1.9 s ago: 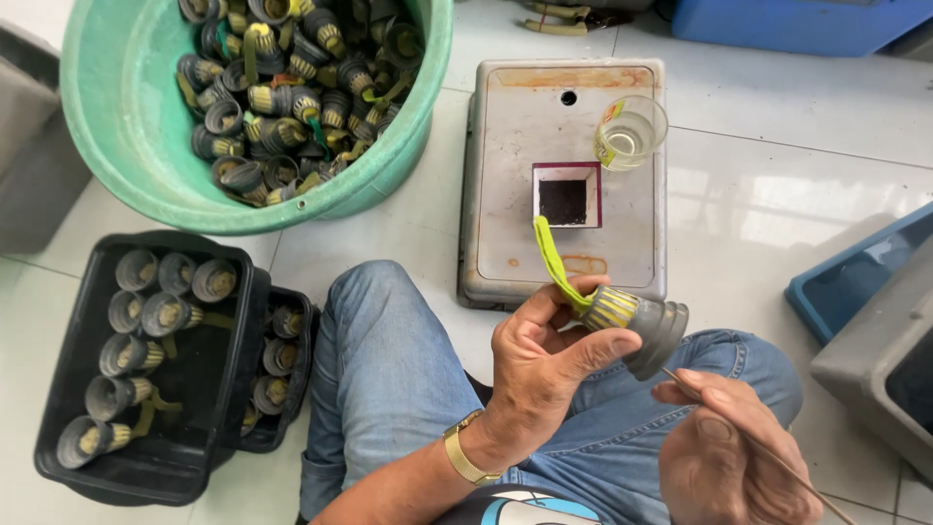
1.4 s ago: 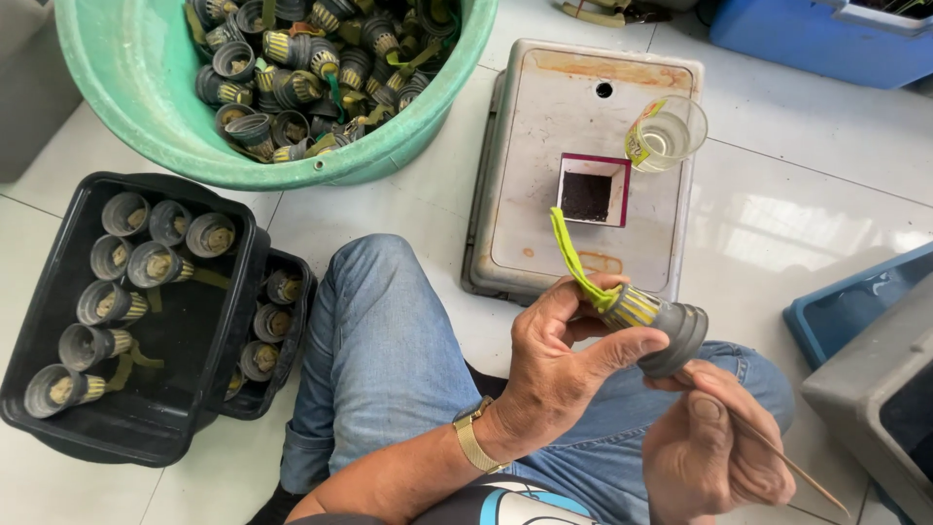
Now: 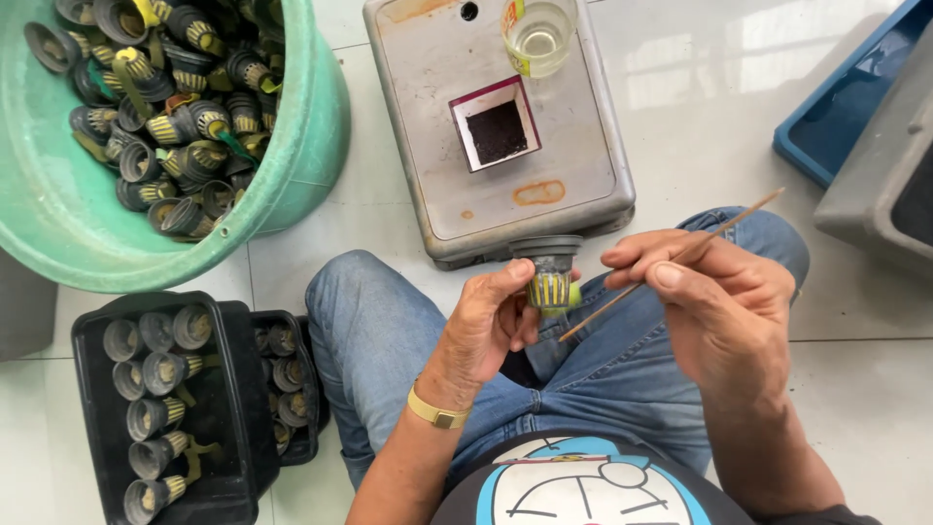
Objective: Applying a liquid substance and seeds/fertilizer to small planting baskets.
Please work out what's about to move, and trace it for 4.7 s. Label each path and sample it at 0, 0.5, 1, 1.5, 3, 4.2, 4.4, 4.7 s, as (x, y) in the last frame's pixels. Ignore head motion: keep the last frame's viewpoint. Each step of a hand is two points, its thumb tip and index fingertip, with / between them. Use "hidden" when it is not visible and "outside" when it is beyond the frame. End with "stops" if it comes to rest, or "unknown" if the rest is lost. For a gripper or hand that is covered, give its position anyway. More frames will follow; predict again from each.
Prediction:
gray net pot with yellow-green wick: (548, 271) (539, 257) (548, 262) (554, 263) (542, 247) (551, 258) (557, 258) (560, 253)
thin wooden stick: (672, 265) (642, 254) (725, 271) (692, 247) (682, 245) (606, 247) (666, 240) (662, 232)
left hand: (524, 264)/(561, 282) (521, 272)/(542, 249) (523, 267)/(533, 191) (528, 269)/(543, 198) (512, 247)/(522, 188) (533, 256)/(549, 210) (537, 252)/(563, 222) (536, 246)/(562, 224)
right hand: (658, 271)/(636, 275) (611, 289)/(598, 284) (664, 267)/(651, 252) (638, 254)/(630, 244) (635, 244)/(634, 236) (573, 272)/(575, 255) (596, 259)/(601, 251) (600, 253)/(607, 250)

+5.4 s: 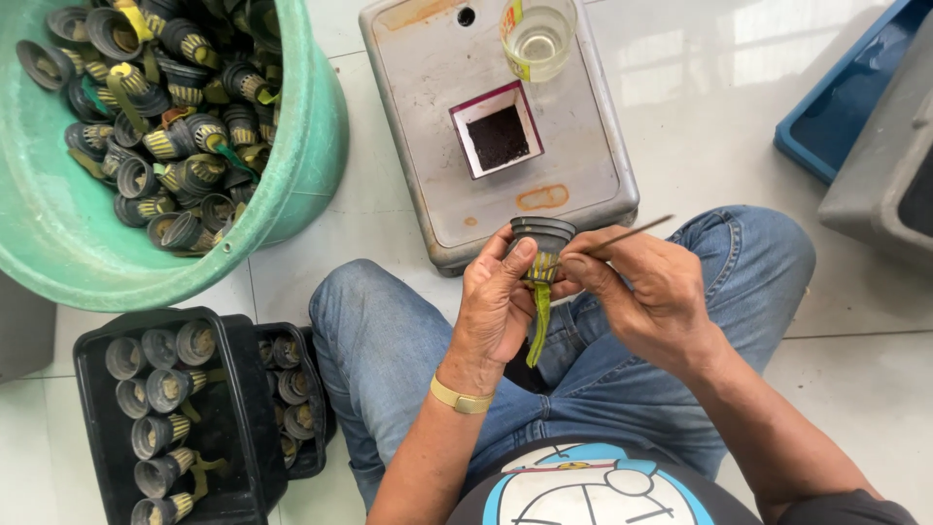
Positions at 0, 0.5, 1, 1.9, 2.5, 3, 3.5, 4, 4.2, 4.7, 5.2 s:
gray net pot with yellow-green wick: (541, 248) (536, 292) (475, 181) (480, 108) (495, 102) (501, 111) (505, 115) (514, 117) (514, 115) (510, 118) (467, 171)
thin wooden stick: (615, 239) (761, 340) (661, 202) (589, 83) (587, 89) (584, 88) (579, 96) (612, 73) (604, 99) (649, 70) (678, 11)
left hand: (526, 242)/(538, 223) (559, 329)/(525, 235) (493, 223)/(464, 135) (481, 150)/(461, 60) (490, 140)/(477, 52) (498, 148)/(484, 62) (498, 150)/(489, 65) (512, 151)/(498, 67) (513, 150)/(495, 69) (502, 159)/(484, 77) (461, 206)/(453, 147)
right hand: (577, 259)/(578, 249) (687, 306)/(683, 289) (557, 192)/(561, 167) (524, 96)/(524, 62) (519, 99)/(523, 63) (516, 104)/(518, 71) (518, 108)/(518, 80) (537, 102)/(538, 74) (531, 109)/(532, 81) (559, 90)/(558, 65) (630, 27)/(624, 18)

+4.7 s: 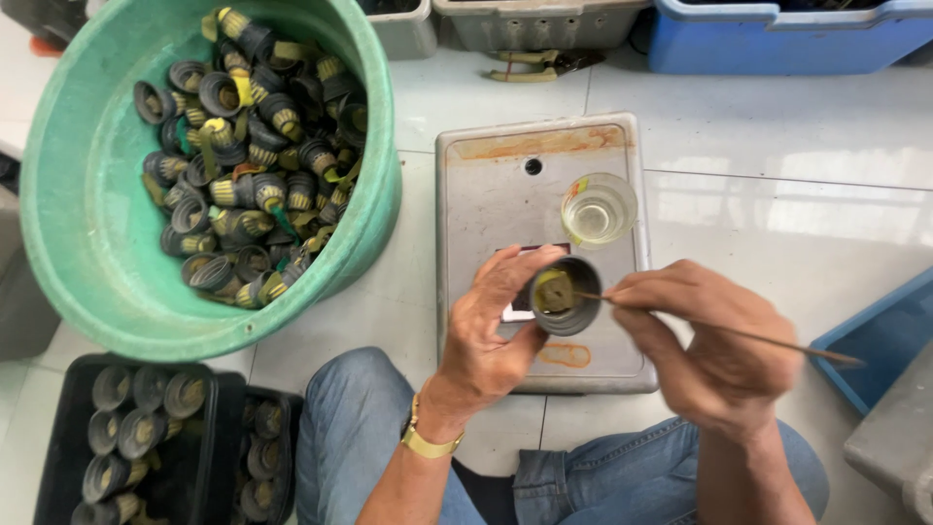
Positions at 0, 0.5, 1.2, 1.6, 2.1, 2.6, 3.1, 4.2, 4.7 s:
gray net pot with yellow-green wick: (563, 295) (504, 303) (500, 303) (494, 289) (479, 300) (489, 314) (476, 320) (344, 452) (431, 456)
thin wooden stick: (714, 327) (744, 237) (731, 224) (779, 218) (686, 270) (599, 296) (608, 301) (624, 366) (590, 339)
left hand: (545, 322)/(549, 258) (490, 337)/(495, 273) (473, 320)/(499, 292) (469, 319)/(481, 259) (452, 325)/(475, 263) (459, 339)/(480, 276) (448, 347)/(471, 284) (332, 511)/(334, 429) (424, 503)/(418, 422)
right hand: (620, 302)/(627, 287) (694, 229)/(691, 221) (676, 229)/(672, 220) (734, 223)/(728, 210) (640, 282)/(628, 276) (575, 308)/(572, 294) (574, 318)/(571, 306) (582, 381)/(581, 370) (566, 342)/(563, 330)

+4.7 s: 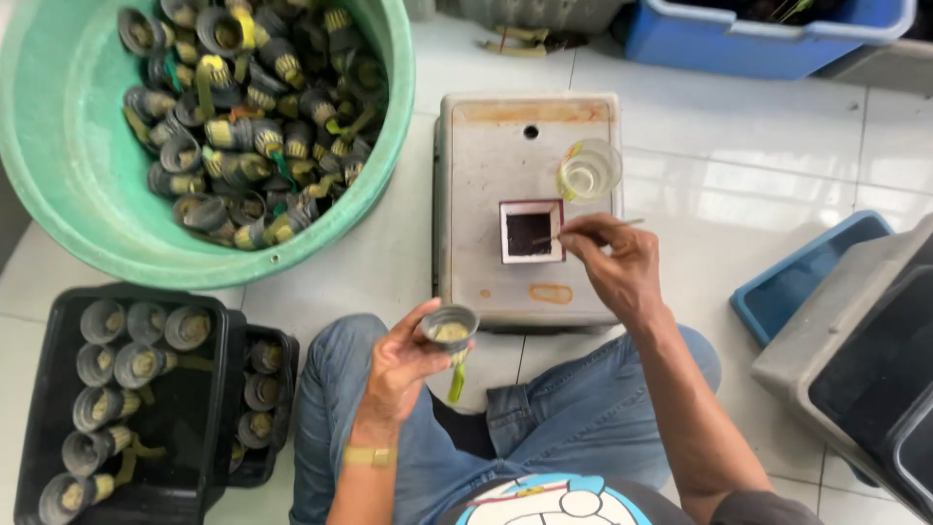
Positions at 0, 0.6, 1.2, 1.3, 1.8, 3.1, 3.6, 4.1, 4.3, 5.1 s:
gray net pot with yellow-green wick: (449, 328) (482, 301) (490, 292) (490, 291) (491, 292) (514, 290) (517, 323) (496, 309) (501, 322) (571, 400)
thin wooden stick: (588, 230) (572, 240) (570, 240) (573, 242) (573, 247) (636, 256) (673, 276) (640, 252) (645, 268) (725, 374)
left hand: (444, 363)/(437, 302) (475, 334)/(471, 278) (483, 322)/(477, 272) (485, 323)/(480, 274) (485, 325)/(480, 276) (509, 326)/(498, 262) (511, 359)/(500, 286) (489, 349)/(477, 284) (497, 359)/(483, 291) (551, 432)/(556, 364)
right hand: (569, 233)/(566, 225) (558, 241)/(556, 233) (553, 241)/(550, 231) (552, 241)/(550, 231) (555, 244)/(553, 234) (644, 257)/(629, 253) (667, 274)/(654, 267) (627, 255)/(623, 247) (645, 269)/(637, 264) (733, 385)/(709, 373)

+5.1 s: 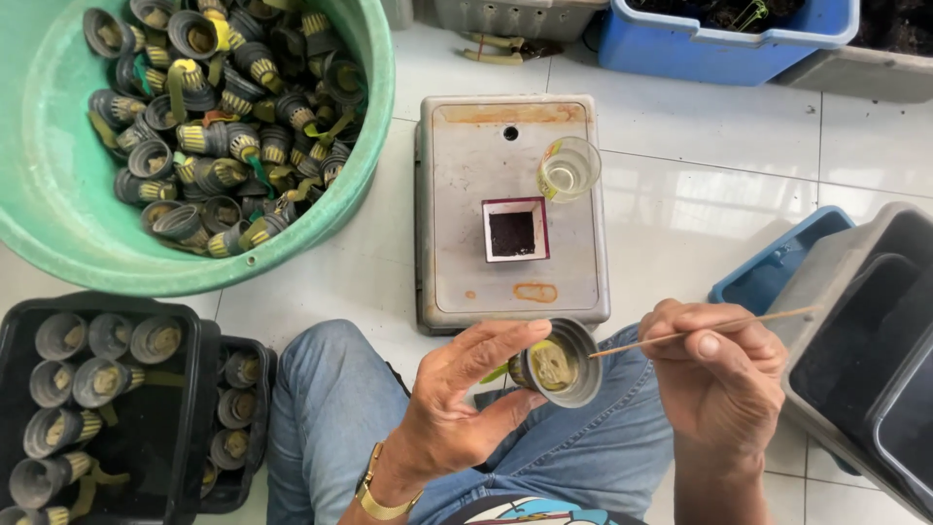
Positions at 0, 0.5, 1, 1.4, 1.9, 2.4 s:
thin wooden stick: (700, 331) (726, 411) (714, 414) (676, 433) (671, 445) (678, 442)
left hand: (542, 402)/(542, 325) (537, 406)/(549, 345) (539, 404)/(552, 343) (530, 385)/(544, 332) (525, 377)/(556, 340) (527, 384)/(558, 348)
right hand: (708, 341)/(686, 332) (689, 404)/(685, 373) (657, 399)/(664, 370) (610, 404)/(623, 375) (601, 401)/(618, 376) (601, 394)/(620, 371)

